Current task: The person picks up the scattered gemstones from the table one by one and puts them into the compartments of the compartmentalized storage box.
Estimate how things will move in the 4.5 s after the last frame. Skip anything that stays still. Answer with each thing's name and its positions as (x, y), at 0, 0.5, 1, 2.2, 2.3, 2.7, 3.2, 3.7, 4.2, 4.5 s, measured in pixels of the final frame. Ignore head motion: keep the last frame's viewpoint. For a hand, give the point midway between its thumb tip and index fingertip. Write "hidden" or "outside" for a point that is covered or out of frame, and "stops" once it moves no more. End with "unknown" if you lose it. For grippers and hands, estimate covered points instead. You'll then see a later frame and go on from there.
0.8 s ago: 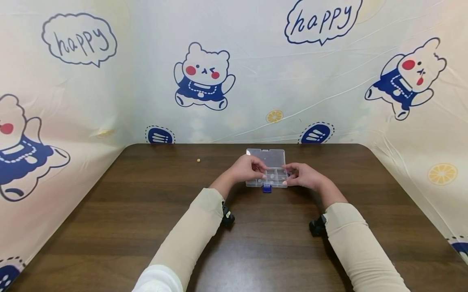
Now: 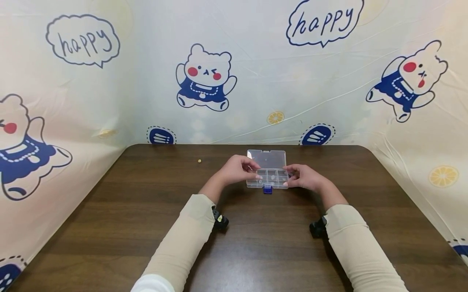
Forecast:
left hand: (252, 174) (246, 174) (240, 174) (221, 169) (220, 169) (214, 168) (206, 164) (199, 162) (195, 163) (193, 163)

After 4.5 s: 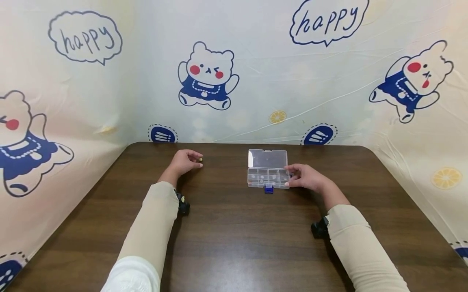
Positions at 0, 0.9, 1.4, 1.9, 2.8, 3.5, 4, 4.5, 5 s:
small yellow gemstone: (201, 161) (201, 161) (202, 162) (201, 163) (205, 163) (214, 165) (220, 167) (227, 167) (234, 169)
left hand: (194, 162) (194, 163) (195, 165) (194, 165) (199, 164) (208, 166) (214, 167) (221, 169) (227, 171)

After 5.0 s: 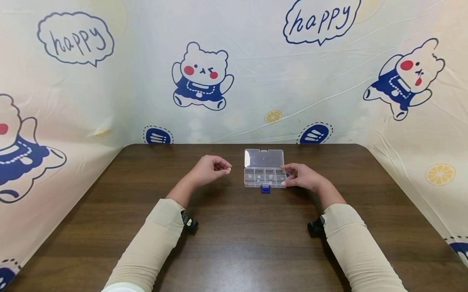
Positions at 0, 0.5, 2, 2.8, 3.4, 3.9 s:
small yellow gemstone: (230, 170) (237, 171) (267, 176) (278, 176) hidden hidden
left hand: (223, 171) (231, 173) (260, 178) (271, 178) (269, 176) unknown

